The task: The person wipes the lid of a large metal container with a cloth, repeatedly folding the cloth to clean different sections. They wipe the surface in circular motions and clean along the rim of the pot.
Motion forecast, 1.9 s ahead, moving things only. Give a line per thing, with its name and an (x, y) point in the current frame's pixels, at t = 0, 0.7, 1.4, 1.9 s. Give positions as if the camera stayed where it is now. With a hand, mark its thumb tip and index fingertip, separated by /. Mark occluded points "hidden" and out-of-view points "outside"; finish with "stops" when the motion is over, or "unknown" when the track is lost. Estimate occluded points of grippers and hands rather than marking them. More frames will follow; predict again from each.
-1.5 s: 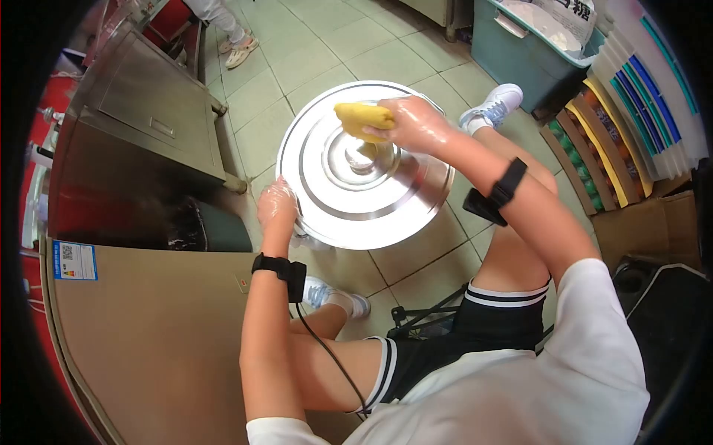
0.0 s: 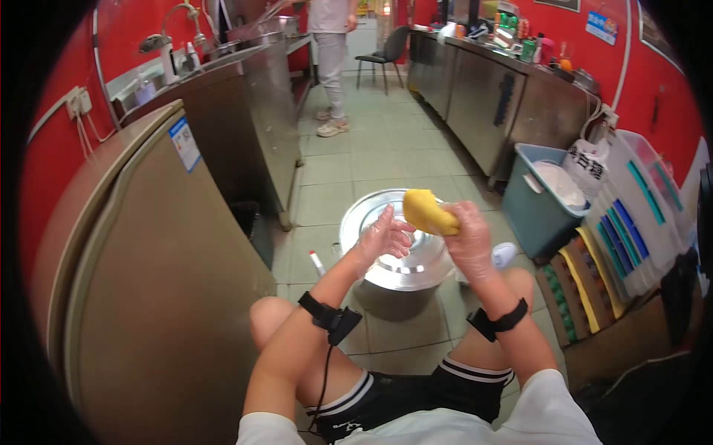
yellow cleaning cloth: (428, 212) (441, 238) (406, 197) (437, 229)
left hand: (390, 203)/(413, 231) (430, 238)/(433, 231) (424, 237)/(426, 240) (418, 218)/(424, 224)
right hand: (443, 224)/(448, 207) (437, 235)/(440, 227) (422, 198)/(411, 188) (450, 228)/(440, 220)

